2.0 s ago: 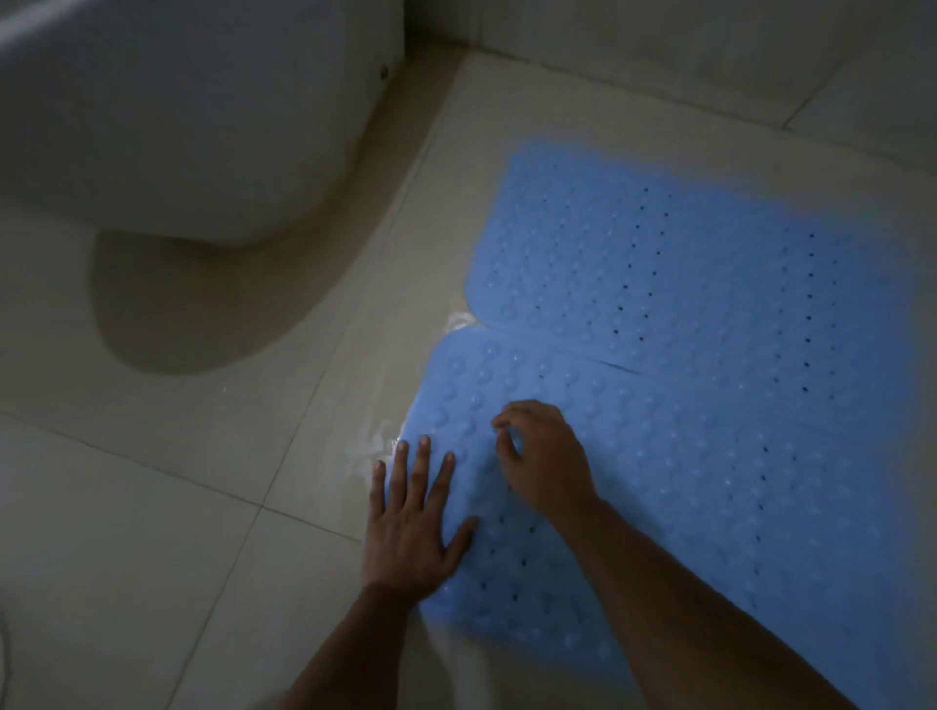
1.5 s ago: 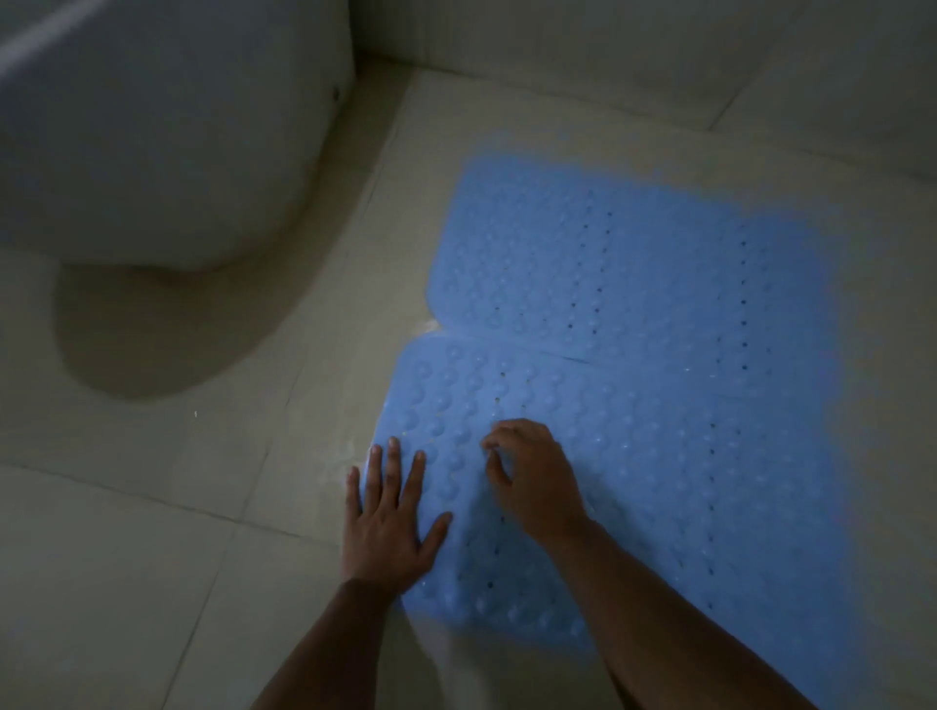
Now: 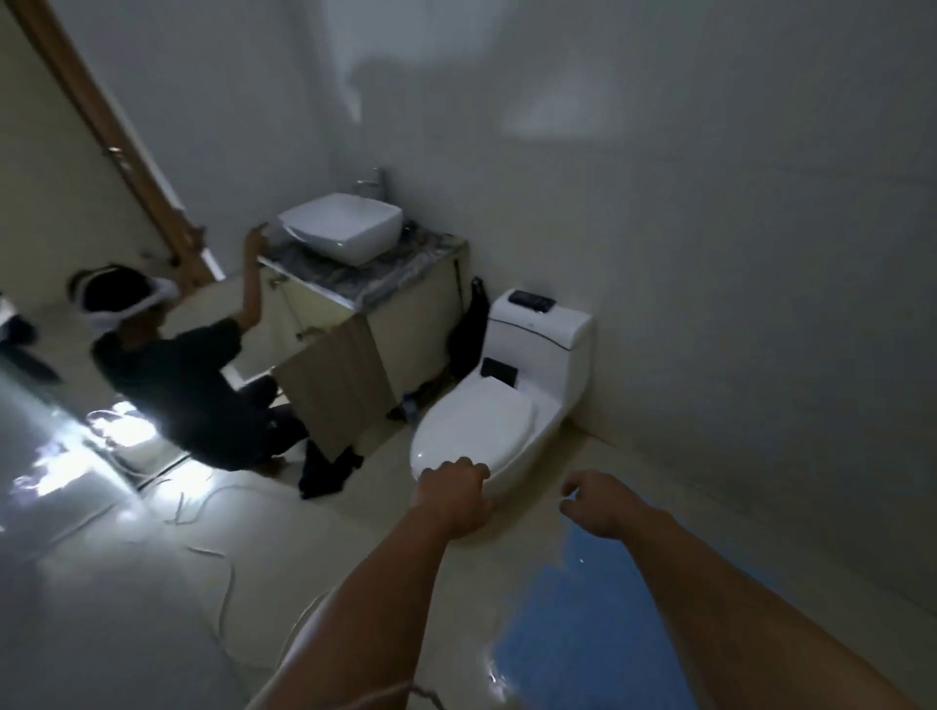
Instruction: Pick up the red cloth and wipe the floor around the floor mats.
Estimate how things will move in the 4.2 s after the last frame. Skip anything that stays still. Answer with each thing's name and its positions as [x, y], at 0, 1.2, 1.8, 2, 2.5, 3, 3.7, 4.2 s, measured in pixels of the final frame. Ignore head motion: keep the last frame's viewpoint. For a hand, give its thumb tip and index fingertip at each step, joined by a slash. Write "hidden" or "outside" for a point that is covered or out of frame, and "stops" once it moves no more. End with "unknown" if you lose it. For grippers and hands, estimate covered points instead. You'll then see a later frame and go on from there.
red cloth with black backing: hidden hidden outside [193, 399] [494, 354] [516, 457] [515, 467] [505, 466]

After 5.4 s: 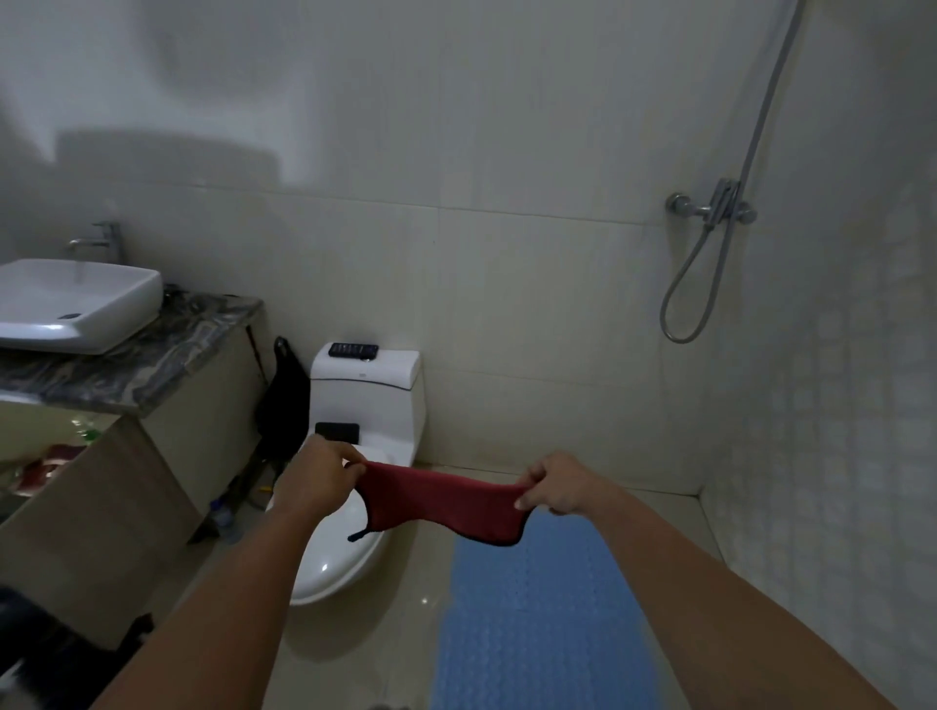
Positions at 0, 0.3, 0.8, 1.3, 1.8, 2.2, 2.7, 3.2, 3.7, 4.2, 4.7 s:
red cloth with black backing: [442, 501] [419, 483] [431, 482] [479, 448] [488, 502] [493, 597] [454, 644] [426, 639] [420, 644] [415, 696] [421, 628]
left hand: [358, 464]/[362, 461] [333, 457]/[340, 455] [429, 450]/[430, 443] [468, 482]/[452, 447] [437, 462]/[444, 468] [450, 591]/[451, 584] [445, 691]/[429, 684] outside outside outside outside/[406, 699]
right hand: [520, 511]/[518, 501] [493, 477]/[484, 476] [442, 443]/[433, 418] [481, 421]/[495, 419] [486, 458]/[481, 471] [490, 589]/[484, 591] [450, 632]/[452, 638] [423, 672]/[412, 655] [432, 672]/[415, 662] outside/[413, 708] [429, 657]/[416, 648]

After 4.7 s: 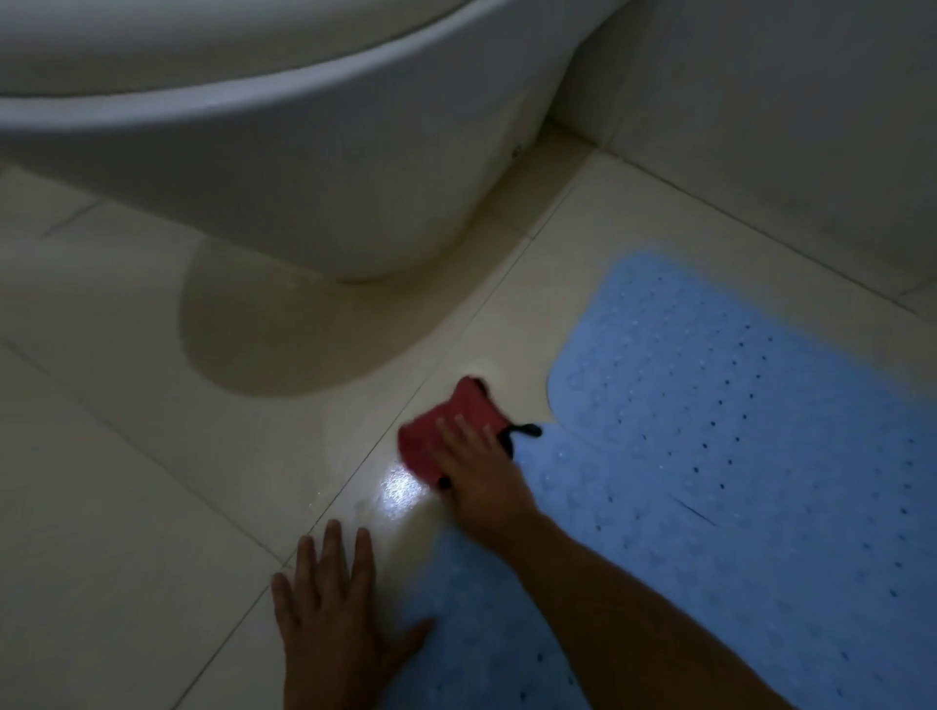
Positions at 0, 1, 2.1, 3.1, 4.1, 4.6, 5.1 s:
red cloth with black backing: [454, 430] [546, 314] [610, 241] [750, 288] outside outside outside
left hand: [436, 634]/[369, 546] [594, 408]/[585, 368] [624, 346]/[612, 307] [645, 354]/[639, 312] [732, 418]/[729, 372] [729, 420]/[729, 372] [738, 424]/[731, 376]
right hand: [448, 496]/[429, 461] [542, 325]/[532, 311] [607, 264]/[605, 243] [720, 304]/[730, 275] outside outside outside

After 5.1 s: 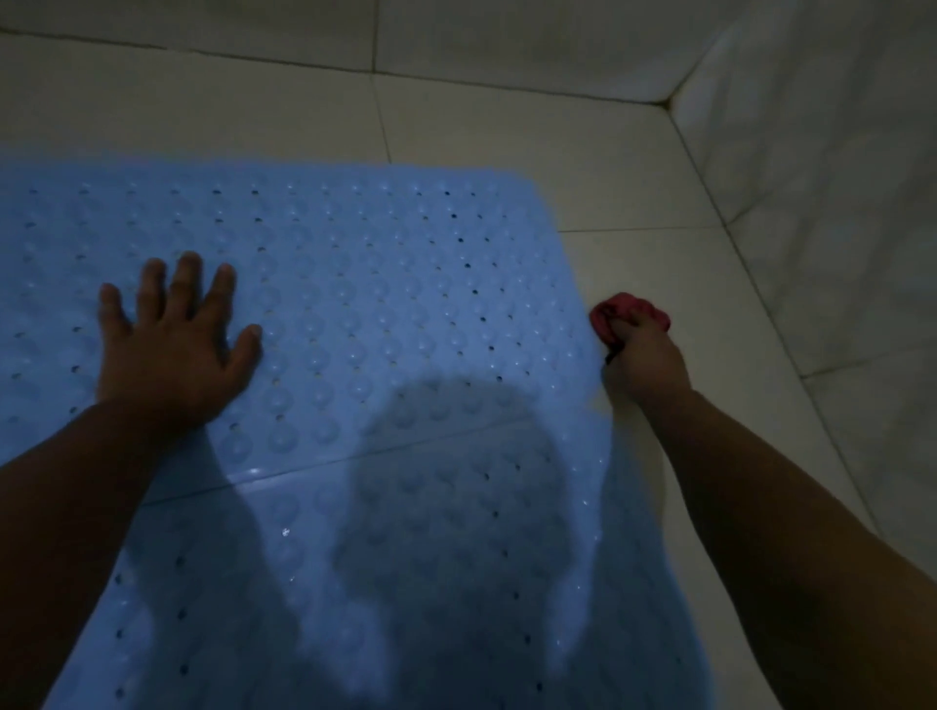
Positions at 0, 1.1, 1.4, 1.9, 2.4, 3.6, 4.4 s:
red cloth with black backing: [627, 321] [668, 423] [730, 555] outside outside outside outside
left hand: [254, 331]/[221, 273] [479, 548]/[465, 500] [542, 699]/[534, 619] outside/[515, 641] outside outside outside
right hand: [615, 367]/[601, 335] [656, 473]/[646, 425] [713, 611]/[698, 561] outside/[722, 702] outside outside outside

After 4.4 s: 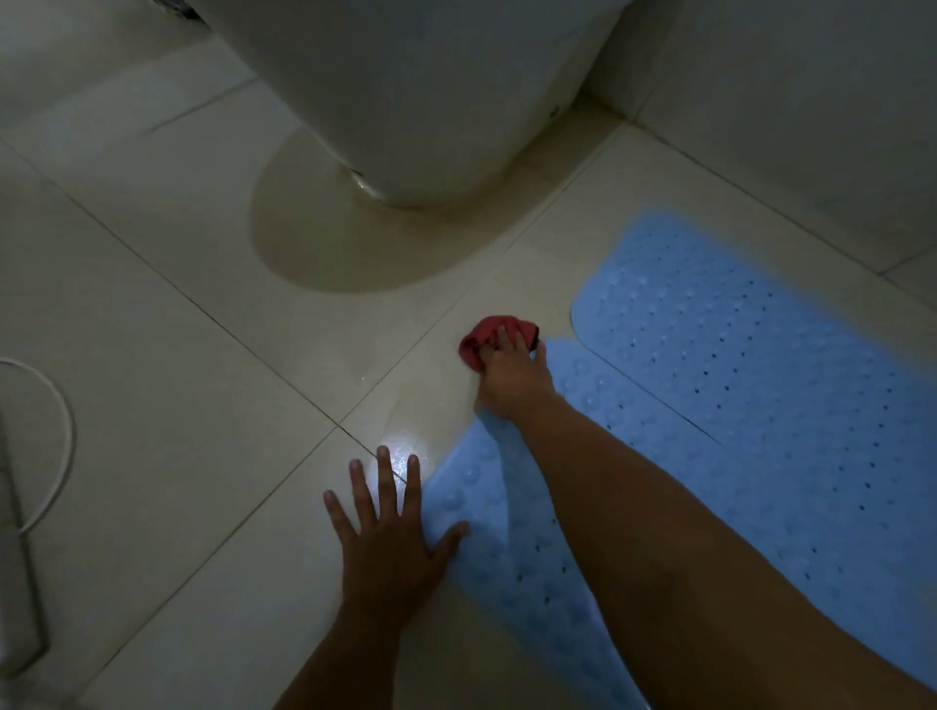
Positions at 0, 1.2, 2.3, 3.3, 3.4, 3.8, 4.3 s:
red cloth with black backing: [498, 341] [520, 337] hidden hidden hidden hidden hidden
right hand: [491, 381]/[485, 344] [534, 319]/[513, 315] unknown

